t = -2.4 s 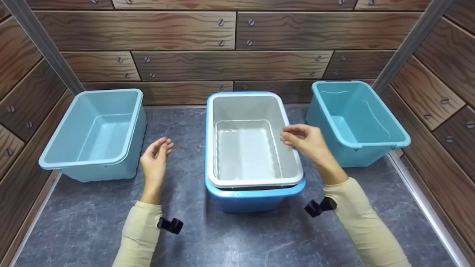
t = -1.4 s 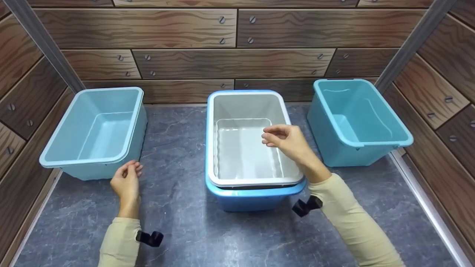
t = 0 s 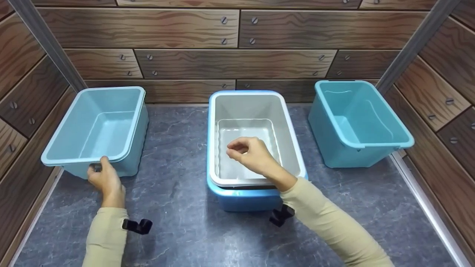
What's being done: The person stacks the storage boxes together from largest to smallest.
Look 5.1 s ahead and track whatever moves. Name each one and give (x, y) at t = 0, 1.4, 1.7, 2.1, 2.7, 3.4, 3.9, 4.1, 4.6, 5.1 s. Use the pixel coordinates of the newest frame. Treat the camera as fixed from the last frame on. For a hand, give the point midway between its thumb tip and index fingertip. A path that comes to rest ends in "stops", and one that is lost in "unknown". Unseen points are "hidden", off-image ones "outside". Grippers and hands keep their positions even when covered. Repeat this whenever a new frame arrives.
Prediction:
light blue storage box: (100, 131) (110, 131) (112, 131) (113, 131) (113, 131) (121, 131) (124, 132) (124, 132) (125, 132) (137, 134)
left hand: (108, 163) (124, 161) (121, 163) (119, 162) (124, 160) (132, 162) (122, 165) (114, 166) (117, 166) (127, 167)
right hand: (234, 153) (213, 159) (207, 162) (193, 170) (180, 184) (178, 192) (183, 192) (184, 191) (187, 187) (188, 184)

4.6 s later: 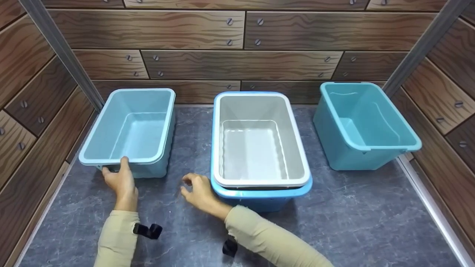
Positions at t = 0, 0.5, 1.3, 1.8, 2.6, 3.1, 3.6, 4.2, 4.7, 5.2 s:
light blue storage box: (131, 132) (143, 134) (143, 134) (143, 134) (146, 134) (154, 135) stops
left hand: (123, 165) (133, 166) (107, 163) (112, 160) (117, 164) (124, 165) (126, 166) (120, 162) (122, 159) (123, 159)
right hand: (191, 187) (193, 184) (194, 185) (194, 184) (193, 174) (192, 170) (198, 164) (199, 159) stops

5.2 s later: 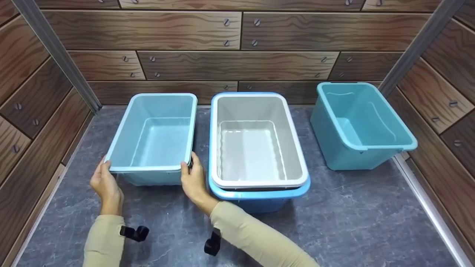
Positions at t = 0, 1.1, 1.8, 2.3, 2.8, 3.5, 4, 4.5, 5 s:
light blue storage box: (154, 138) (148, 133) (148, 131) (148, 131) (148, 130) (150, 127) stops
left hand: (120, 161) (109, 155) (108, 154) stops
right hand: (197, 160) (190, 157) (191, 155) (192, 155) (193, 154) (197, 149) (204, 138) (209, 129) (209, 129)

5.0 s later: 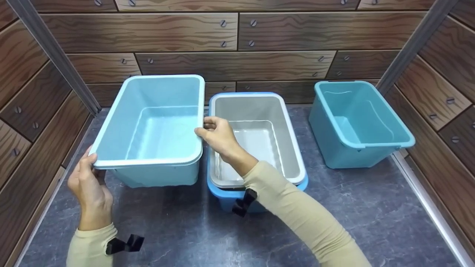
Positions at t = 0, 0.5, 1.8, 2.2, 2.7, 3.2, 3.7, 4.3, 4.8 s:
light blue storage box: (151, 129) (154, 125) (151, 123) (150, 121) (152, 119) (154, 116) (157, 116) (163, 115) (168, 113)
left hand: (107, 152) (110, 149) (102, 144) (101, 142) (100, 140) (100, 138) (102, 136) (107, 135) (111, 132)
right hand: (207, 129) (209, 129) (210, 122) (211, 119) (213, 117) (216, 113) (219, 112) (225, 111) (231, 108)

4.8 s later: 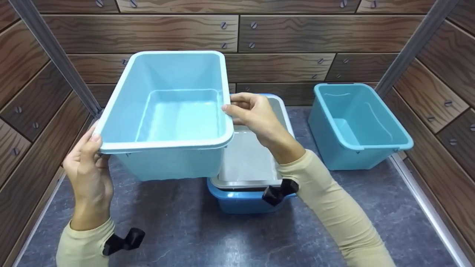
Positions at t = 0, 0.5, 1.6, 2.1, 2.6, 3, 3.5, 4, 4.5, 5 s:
light blue storage box: (169, 113) (176, 112) (188, 111) (195, 111) (201, 111) (206, 111) (215, 110) (222, 110) (229, 110) (236, 110)
left hand: (112, 132) (119, 131) (135, 129) (141, 128) (148, 128) (153, 127) (161, 127) (169, 127) (177, 128) (183, 128)
right hand: (232, 109) (238, 108) (251, 107) (255, 107) (261, 107) (266, 106) (273, 105) (280, 105) (286, 106) (291, 104)

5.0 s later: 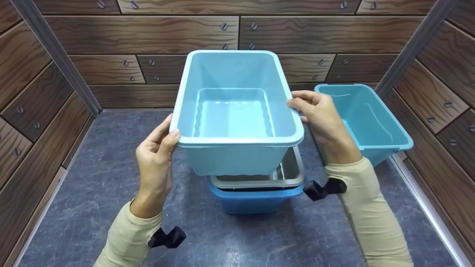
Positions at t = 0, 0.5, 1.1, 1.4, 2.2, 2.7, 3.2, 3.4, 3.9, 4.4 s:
light blue storage box: (237, 111) (244, 112) (250, 112) (252, 113) (257, 115) (258, 117) (259, 120) (259, 120) (258, 122) (258, 124)
left hand: (184, 128) (192, 129) (199, 129) (202, 129) (208, 132) (212, 133) (213, 136) (214, 137) (214, 139) (215, 141)
right hand: (292, 104) (298, 105) (304, 106) (306, 106) (310, 108) (311, 110) (309, 112) (309, 113) (310, 116) (308, 119)

